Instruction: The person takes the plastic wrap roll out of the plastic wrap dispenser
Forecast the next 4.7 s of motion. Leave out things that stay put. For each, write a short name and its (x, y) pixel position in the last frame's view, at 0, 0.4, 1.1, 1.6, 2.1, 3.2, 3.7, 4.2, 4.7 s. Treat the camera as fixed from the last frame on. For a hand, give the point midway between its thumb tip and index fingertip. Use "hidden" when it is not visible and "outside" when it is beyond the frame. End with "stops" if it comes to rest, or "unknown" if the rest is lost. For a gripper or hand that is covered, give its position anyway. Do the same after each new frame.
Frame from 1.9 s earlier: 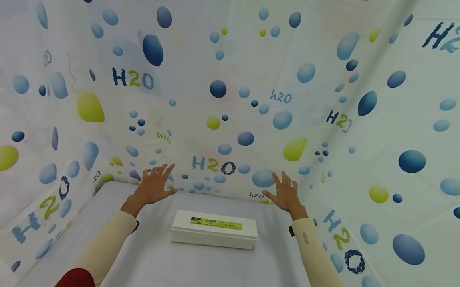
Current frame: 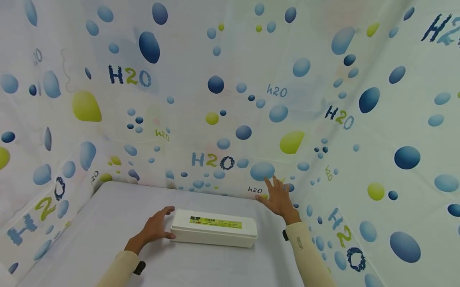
right hand: (255, 187) (252, 193) (246, 204) (240, 214) (237, 223) (237, 229) (237, 227) stops

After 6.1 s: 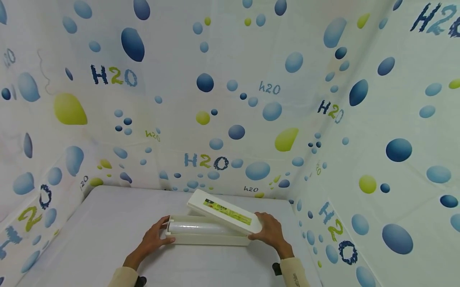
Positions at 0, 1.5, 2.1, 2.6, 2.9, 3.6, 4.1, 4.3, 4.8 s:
white dispenser lid with yellow-green label: (226, 211) (241, 209) (246, 211) (253, 211) (258, 211) (265, 214) (270, 217) (271, 219) (274, 224)
right hand: (246, 224) (259, 226) (263, 228) (269, 230) (273, 230) (279, 236) (284, 242) (285, 244) (288, 250)

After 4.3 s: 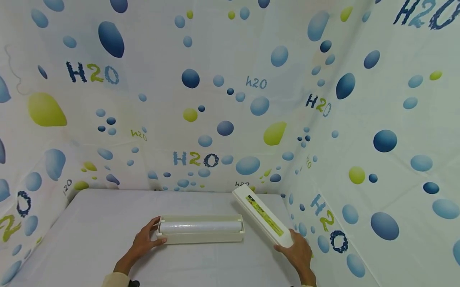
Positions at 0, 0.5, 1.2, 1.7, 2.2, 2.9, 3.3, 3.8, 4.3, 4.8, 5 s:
white dispenser lid with yellow-green label: (263, 214) (266, 219) (270, 228) (270, 235) (273, 239) stops
right hand: (277, 238) (280, 243) (283, 254) (283, 261) (286, 267) (285, 271) (284, 272) (287, 256) (283, 236) (261, 218) (254, 215)

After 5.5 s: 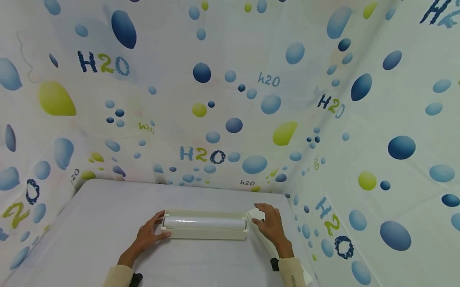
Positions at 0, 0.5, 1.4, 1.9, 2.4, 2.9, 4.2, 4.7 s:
right hand: (248, 213) (239, 218) (234, 224) (233, 225) (231, 225) (231, 221) (233, 215) (237, 214)

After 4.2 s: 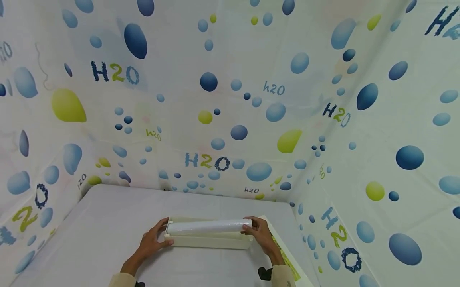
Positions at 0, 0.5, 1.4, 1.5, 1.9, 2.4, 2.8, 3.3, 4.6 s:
plastic wrap roll: (210, 227) (213, 226) (215, 212) (216, 211) (216, 204) (215, 203) (213, 205) (213, 206) (215, 213)
right hand: (237, 223) (241, 221) (243, 210) (243, 209) (242, 204) (239, 201) (236, 202) (236, 202) (236, 215)

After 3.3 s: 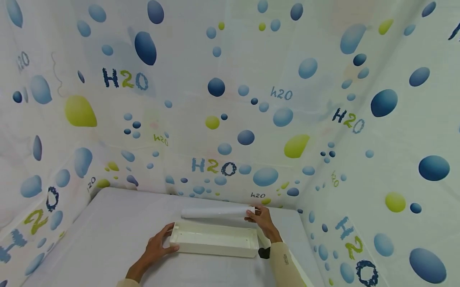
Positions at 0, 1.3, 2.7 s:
right hand: (242, 209) (242, 222) (241, 222)

